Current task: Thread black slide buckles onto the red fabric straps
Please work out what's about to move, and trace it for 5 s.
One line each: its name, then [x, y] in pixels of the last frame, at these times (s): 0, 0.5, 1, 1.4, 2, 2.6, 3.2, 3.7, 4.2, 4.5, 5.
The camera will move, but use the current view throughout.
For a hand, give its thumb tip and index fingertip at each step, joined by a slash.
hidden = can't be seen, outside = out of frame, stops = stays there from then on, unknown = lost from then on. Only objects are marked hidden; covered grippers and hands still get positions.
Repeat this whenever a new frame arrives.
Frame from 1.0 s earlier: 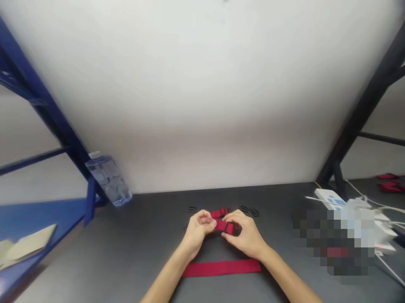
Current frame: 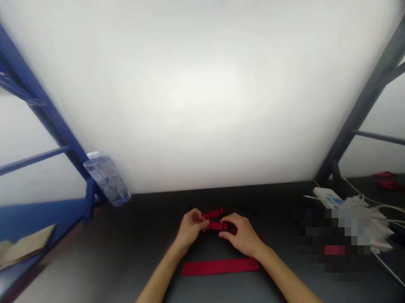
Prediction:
left hand: [211, 221]/[201, 220] [209, 223]/[198, 221] [203, 225]/[193, 220] [201, 224]/[194, 219] [227, 231]/[228, 222] [226, 232]/[224, 223] [223, 234]/[220, 226] [220, 227]/[218, 229] [221, 227]/[217, 232] [219, 224]/[217, 230] [220, 228]/[218, 233]
right hand: [221, 234]/[221, 223] [221, 238]/[221, 229] [225, 229]/[221, 223] [228, 229]/[226, 218] [233, 225]/[230, 231] [236, 222]/[234, 223] [236, 222]/[236, 216] [235, 223]/[237, 217] [235, 223]/[236, 219] [240, 221]/[237, 224] [229, 227]/[232, 232]

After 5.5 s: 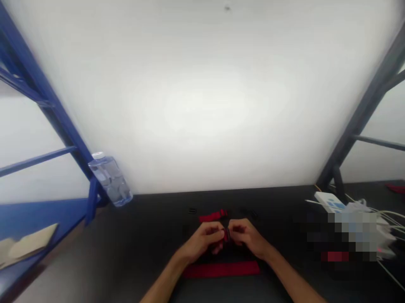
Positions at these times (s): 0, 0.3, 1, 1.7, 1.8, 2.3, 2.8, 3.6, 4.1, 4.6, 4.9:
red fabric strap with black buckles: [225, 236] [226, 236] [224, 228] [228, 228] [227, 225] [224, 224] [221, 225] [225, 229] [225, 231] [225, 226] [224, 223]
left hand: [226, 232]/[223, 239] [227, 234]/[223, 241] [228, 235]/[227, 224] [230, 235]/[229, 228] [229, 233]/[228, 225] [226, 228]/[224, 219] [226, 230]/[226, 220] [221, 226]/[220, 232] [221, 225]/[223, 234] [222, 221]/[220, 232] [219, 218]/[218, 228]
right hand: [228, 233]/[232, 239] [229, 234]/[233, 240] [228, 225]/[228, 227] [236, 215]/[235, 218] [238, 214]/[237, 216] [231, 218]/[233, 221] [228, 224]/[227, 223] [228, 228]/[234, 217] [226, 232]/[232, 223] [223, 235]/[223, 220] [225, 232]/[224, 219]

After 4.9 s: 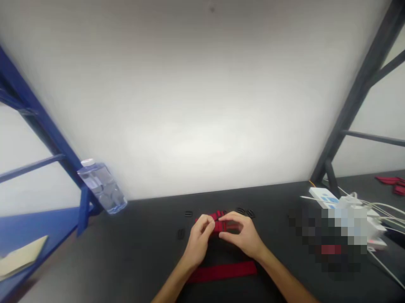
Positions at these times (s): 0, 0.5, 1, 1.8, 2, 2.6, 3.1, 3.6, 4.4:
red fabric strap with black buckles: [220, 226] [218, 224] [220, 229] [217, 226] [217, 226] [216, 225] [215, 225] [214, 225] [211, 223]
left hand: [214, 222]/[214, 231] [212, 220]/[212, 227] [215, 229]/[210, 232] [210, 228]/[210, 228] [211, 227]/[210, 227] [209, 225]/[213, 222] [209, 225]/[212, 221] [208, 225]/[211, 220] [227, 242]/[227, 243]
right hand: [221, 235]/[220, 222] [231, 224]/[230, 215] [237, 222]/[239, 213] [235, 221]/[231, 219] [234, 221]/[231, 219] [233, 221]/[227, 218] [234, 220]/[227, 220] [232, 222]/[227, 219] [250, 211]/[245, 206]

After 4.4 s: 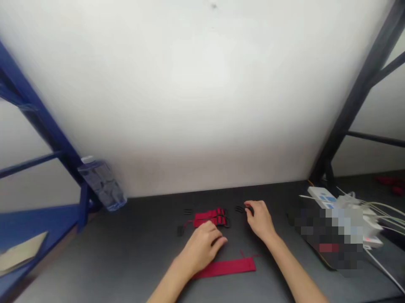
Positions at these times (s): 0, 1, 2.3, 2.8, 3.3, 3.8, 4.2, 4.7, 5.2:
red fabric strap: [220, 268] [229, 266] [213, 234] [217, 229] [218, 229] [224, 222] [223, 226] [221, 227] [220, 229]
black slide buckle: [240, 209] [239, 211] [223, 225] [222, 224] [222, 225] [239, 210] [238, 212] hidden hidden
left hand: [225, 239]/[225, 240] [242, 271]/[239, 266] [218, 227]/[218, 233] [219, 223]/[220, 229] [219, 226]/[215, 223] [219, 229]/[215, 220] [216, 232]/[216, 223] [195, 230]/[194, 213] [184, 232]/[182, 227]
right hand: [249, 209]/[244, 204] [240, 214]/[237, 214] [225, 223]/[225, 221] [222, 220]/[225, 220] [225, 217]/[223, 222] [236, 211]/[237, 215] [234, 218]/[235, 215] [224, 227]/[226, 236] [225, 227]/[225, 232]

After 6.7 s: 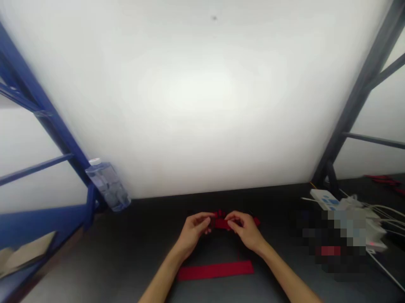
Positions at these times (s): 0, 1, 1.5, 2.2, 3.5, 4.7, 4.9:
red fabric strap: [223, 224] [223, 232] [223, 230] [223, 231] [216, 233] [224, 234] [224, 234]
black slide buckle: [210, 223] [221, 229] [215, 229] [217, 229] [222, 232] [220, 234] [220, 234]
left hand: [212, 219]/[216, 216] [222, 230]/[221, 229] [219, 227]/[217, 227] [218, 226]/[217, 226] [204, 232]/[199, 233] [223, 243]/[220, 227] [222, 242]/[219, 230]
right hand: [229, 222]/[226, 222] [223, 231]/[224, 232] [228, 226]/[235, 224] [230, 228]/[238, 228] [225, 240]/[222, 229] [241, 223]/[239, 224] [243, 229]/[237, 226]

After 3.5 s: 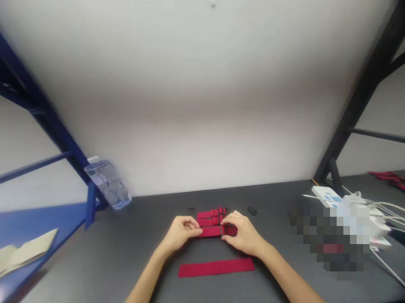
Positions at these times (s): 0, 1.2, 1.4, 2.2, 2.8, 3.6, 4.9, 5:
red fabric strap: [216, 231] [224, 231] [224, 232] [226, 232] [222, 228] [220, 235] stops
left hand: [204, 230]/[199, 230] [223, 241]/[220, 224] [222, 240]/[219, 227] [220, 241]/[217, 233] [217, 232]/[212, 232] [218, 234]/[217, 234] [221, 237]/[222, 229] [220, 234]/[222, 230]
right hand: [225, 238]/[221, 227] [241, 220]/[239, 222] [243, 227]/[237, 224] [232, 221]/[231, 220] [234, 223]/[230, 219] [222, 232]/[223, 230] [220, 227]/[222, 230] [221, 227]/[223, 230]

